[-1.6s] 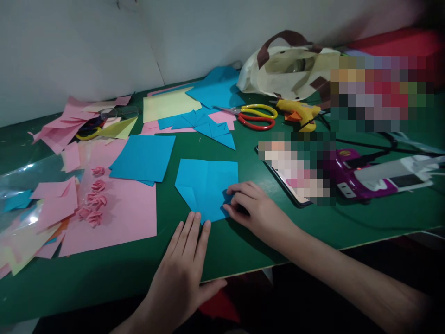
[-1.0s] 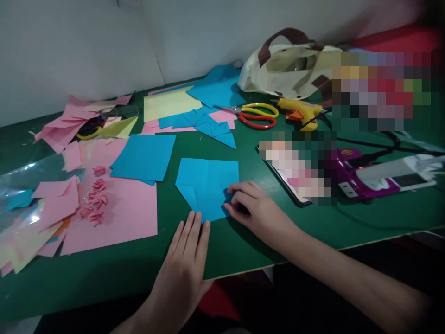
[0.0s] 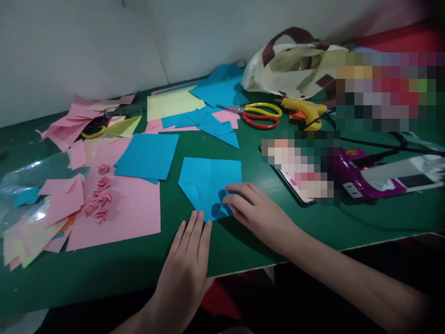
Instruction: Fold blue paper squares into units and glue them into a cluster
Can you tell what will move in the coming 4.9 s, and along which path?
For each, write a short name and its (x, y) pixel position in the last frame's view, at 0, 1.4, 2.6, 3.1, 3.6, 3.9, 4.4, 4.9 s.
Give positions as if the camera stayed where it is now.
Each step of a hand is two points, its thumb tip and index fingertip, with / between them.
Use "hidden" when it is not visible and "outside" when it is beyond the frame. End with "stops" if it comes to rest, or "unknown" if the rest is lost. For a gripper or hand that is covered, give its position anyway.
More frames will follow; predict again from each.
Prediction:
partly folded blue paper square: (211, 186) (211, 187) (209, 188) (210, 205) (209, 213) (210, 214) (213, 217) (215, 220)
left hand: (214, 257)/(212, 224) (219, 260)/(210, 225) (219, 277)/(215, 225) (235, 300)/(238, 250) (235, 291)/(243, 259) (242, 295)/(244, 242) (243, 291)/(245, 242) (221, 250)/(220, 234)
right hand: (230, 207)/(224, 206) (242, 219)/(232, 211) (217, 196)/(227, 183) (224, 186)/(231, 167) (221, 202)/(225, 174) (228, 197)/(229, 178) (235, 206)/(223, 203) (230, 217)/(218, 213)

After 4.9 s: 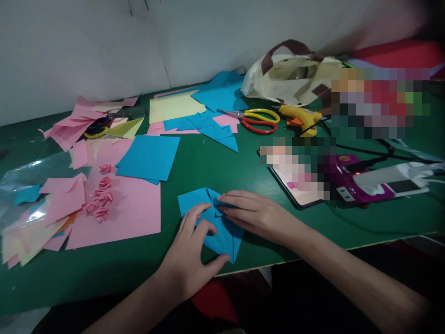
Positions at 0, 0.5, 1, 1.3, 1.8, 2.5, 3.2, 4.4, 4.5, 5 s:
left hand: (220, 250)/(219, 235) (229, 258)/(218, 202) (228, 255)/(218, 203) (227, 254)/(218, 207) (230, 257)/(209, 207) (230, 256)/(213, 209) (227, 256)/(221, 211) (228, 257)/(217, 209) stops
right hand: (230, 217)/(218, 214) (227, 219)/(220, 215) (225, 211)/(213, 201) (220, 218)/(209, 192) (228, 196)/(216, 186) (223, 208)/(208, 200) (228, 207)/(207, 194) (222, 203)/(207, 186) stops

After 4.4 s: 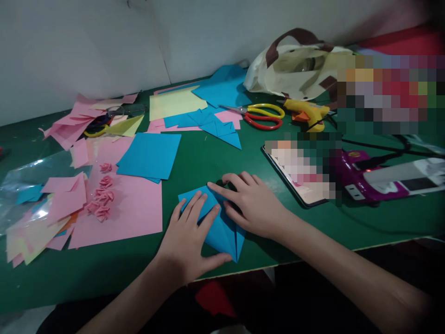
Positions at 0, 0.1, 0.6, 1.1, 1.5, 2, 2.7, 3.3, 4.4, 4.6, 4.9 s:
partly folded blue paper square: (216, 221) (216, 221) (217, 221) (216, 221) (217, 222) (219, 220) (220, 219) (221, 218) (216, 195) stops
left hand: (231, 257)/(219, 208) (231, 257)/(220, 208) (230, 257)/(220, 208) (231, 256)/(222, 208) (231, 256)/(222, 207) (231, 256)/(221, 207) (229, 254)/(218, 206) (228, 247)/(214, 213) (192, 206)/(203, 204) (193, 206)/(201, 201) (200, 210)/(205, 183)
right hand: (224, 202)/(208, 185) (225, 202)/(208, 185) (226, 201)/(209, 186) (228, 201)/(209, 186) (226, 202)/(211, 189) (249, 203)/(238, 207) (246, 216)/(248, 203) (240, 195)/(226, 179) (227, 222)/(228, 222) (227, 223)/(227, 221) (227, 241)/(213, 225)

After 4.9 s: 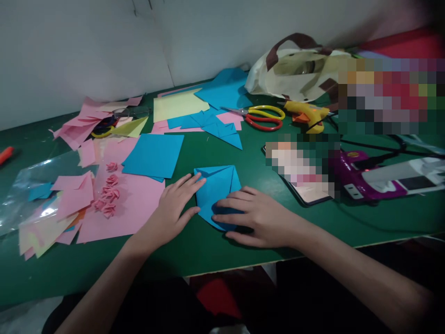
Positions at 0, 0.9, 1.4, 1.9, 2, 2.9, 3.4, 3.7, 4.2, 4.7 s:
left hand: (202, 207)/(207, 181) (211, 216)/(203, 206) (209, 214)/(204, 213) (209, 216)/(207, 214) (211, 213)/(208, 211) (212, 208)/(210, 200) (211, 208)/(210, 203) (211, 208)/(209, 202) (212, 208)/(205, 203) (212, 218)/(204, 209)
right hand: (228, 237)/(215, 221) (243, 225)/(230, 228) (248, 222)/(234, 229) (244, 227)/(226, 228) (244, 229)/(224, 229) (240, 241)/(219, 230) (239, 243)/(219, 233) (240, 243)/(219, 233) (240, 242)/(218, 233) (234, 245)/(217, 232)

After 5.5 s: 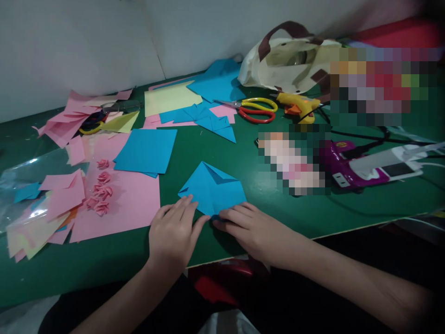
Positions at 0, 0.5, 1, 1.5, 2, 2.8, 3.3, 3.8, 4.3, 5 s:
partly folded blue paper square: (211, 190) (211, 190) (211, 189) (213, 190) (213, 189) (221, 196) (223, 198) (221, 193) (211, 192) (207, 192)
left hand: (207, 213)/(200, 206) (206, 241)/(215, 222) (206, 244)/(213, 221) (202, 239)/(210, 218) (191, 225)/(194, 203) (201, 236)/(210, 214) (212, 243)/(219, 223) (215, 247)/(221, 228) (217, 248)/(224, 227) (222, 252)/(226, 224)
right hand: (232, 232)/(213, 224) (235, 233)/(212, 223) (234, 234)/(212, 225) (234, 234)/(213, 226) (235, 234)/(213, 226) (248, 240)/(227, 216) (258, 237)/(241, 214) (247, 209)/(247, 209) (240, 200)/(233, 198) (221, 193)/(222, 192)

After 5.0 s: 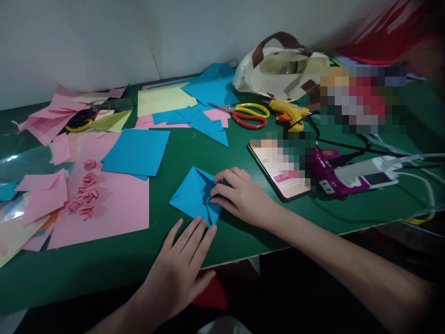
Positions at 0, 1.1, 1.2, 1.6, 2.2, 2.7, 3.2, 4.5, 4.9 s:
left hand: (211, 259)/(216, 230) (199, 251)/(215, 227) (200, 250)/(215, 227) (201, 250)/(215, 226) (200, 247)/(214, 225) (199, 249)/(214, 227) (203, 246)/(215, 226) (214, 258)/(203, 221) (218, 259)/(212, 221)
right hand: (212, 198)/(214, 197) (209, 199)/(211, 197) (209, 199)/(210, 197) (209, 197)/(208, 195) (210, 195)/(203, 192) (211, 195)/(203, 192) (215, 202)/(208, 182) (225, 207)/(222, 215) (216, 204)/(216, 206)

